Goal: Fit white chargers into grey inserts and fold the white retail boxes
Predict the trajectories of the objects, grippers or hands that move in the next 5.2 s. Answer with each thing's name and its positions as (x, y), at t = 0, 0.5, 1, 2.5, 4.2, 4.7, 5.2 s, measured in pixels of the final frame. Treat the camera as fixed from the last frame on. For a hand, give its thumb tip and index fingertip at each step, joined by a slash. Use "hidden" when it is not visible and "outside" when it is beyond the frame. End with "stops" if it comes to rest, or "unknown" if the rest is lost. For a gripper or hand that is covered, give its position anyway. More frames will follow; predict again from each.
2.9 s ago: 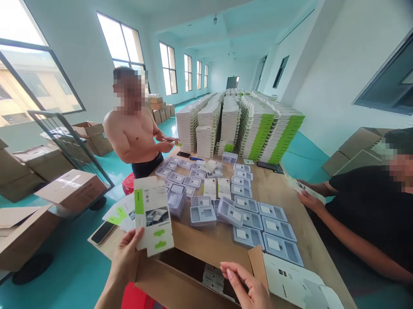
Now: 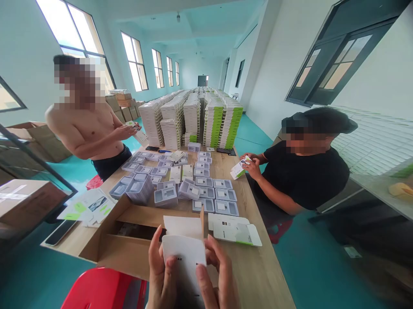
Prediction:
white and green retail box: (185, 257) (191, 279) (194, 282) (182, 278) (171, 281) (183, 281) (172, 259)
right hand: (198, 271)/(203, 241) (214, 292)/(195, 269) (201, 263)/(185, 240) (181, 275)/(173, 269) (174, 283)/(161, 248) (190, 305)/(197, 286) (173, 255)/(175, 265)

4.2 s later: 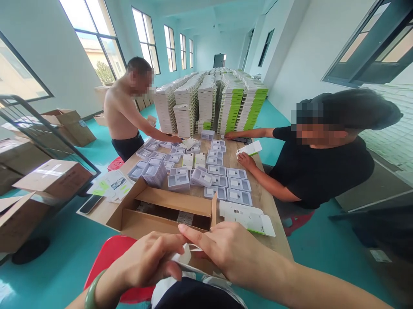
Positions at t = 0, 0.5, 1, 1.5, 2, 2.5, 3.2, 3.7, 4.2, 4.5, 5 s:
white and green retail box: (188, 257) (200, 259) (189, 239) (186, 235) (187, 262) (184, 262) (206, 247) (202, 247) (202, 248) (201, 248) (199, 250)
left hand: (178, 283)/(183, 255) (185, 293)/(189, 262) (199, 271)/(178, 205) (189, 257)/(184, 210) (187, 304)/(198, 234) (188, 299)/(198, 228) (199, 230)/(190, 213) (191, 216)/(189, 217) (188, 204)/(189, 207) (189, 207)/(191, 206) (189, 208)/(189, 206)
right hand: (191, 259)/(178, 228) (208, 281)/(213, 265) (192, 236)/(191, 244) (196, 237)/(193, 221) (193, 300)/(203, 285) (192, 278)/(196, 284) (216, 212)/(213, 203) (212, 210)/(205, 221) (209, 204)/(210, 222) (209, 207)/(207, 206) (206, 210)/(201, 204)

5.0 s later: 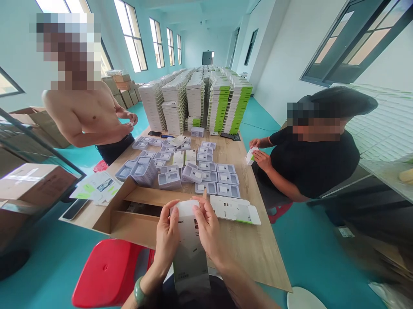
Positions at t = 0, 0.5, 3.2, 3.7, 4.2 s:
white and green retail box: (189, 244) (189, 245) (188, 229) (197, 228) (184, 228)
left hand: (178, 204)/(179, 203) (179, 210)/(180, 208) (173, 213)/(179, 211) (194, 227)/(191, 211) (169, 212)/(162, 200)
right hand: (195, 205)/(191, 200) (194, 209)/(191, 206) (198, 213)/(195, 224) (213, 202)/(203, 205) (193, 211)/(185, 211)

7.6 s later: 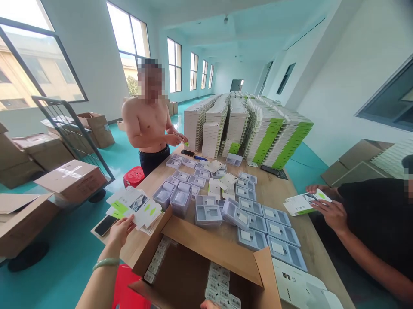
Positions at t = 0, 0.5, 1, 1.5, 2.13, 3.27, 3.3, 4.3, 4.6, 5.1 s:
white and green retail box: (137, 207) (219, 240) (227, 236) (233, 249) (240, 251) (237, 284) (237, 283) (241, 291) (245, 297) (243, 272)
left hand: (135, 209)/(136, 210) (198, 238)/(200, 235) (222, 249)/(208, 226) (213, 262)/(213, 233) (239, 271)/(235, 257) (221, 260)/(225, 248) (220, 262)/(227, 253) (228, 262)/(225, 260) (235, 265)/(231, 269) (226, 261)/(222, 244)

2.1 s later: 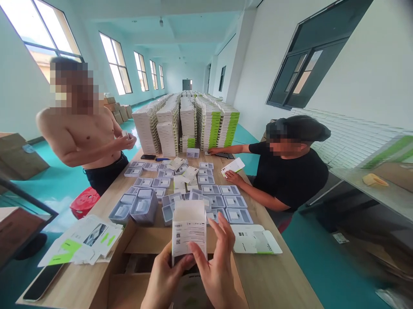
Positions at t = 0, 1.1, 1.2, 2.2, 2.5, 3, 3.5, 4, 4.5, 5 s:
white and green retail box: (190, 236) (190, 266) (191, 265) (192, 270) (196, 273) (193, 252) (198, 278) (198, 300) outside outside
left hand: (191, 254)/(190, 242) (175, 253)/(178, 240) (176, 255)/(180, 243) (177, 251)/(181, 250) (183, 250)/(186, 255) (177, 252)/(176, 237) unknown

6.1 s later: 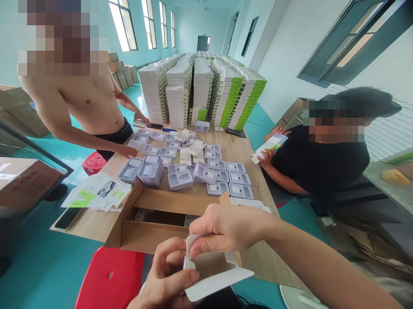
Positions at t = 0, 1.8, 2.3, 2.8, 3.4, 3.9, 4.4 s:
white and green retail box: (212, 275) (201, 255) (201, 281) (191, 275) (181, 282) (179, 258) (181, 256)
right hand: (191, 253)/(209, 257) (204, 249)/(217, 244) (214, 248)/(214, 263) (210, 255)/(214, 269) (209, 246)/(208, 243) (188, 222)/(192, 219) (198, 212)/(192, 206)

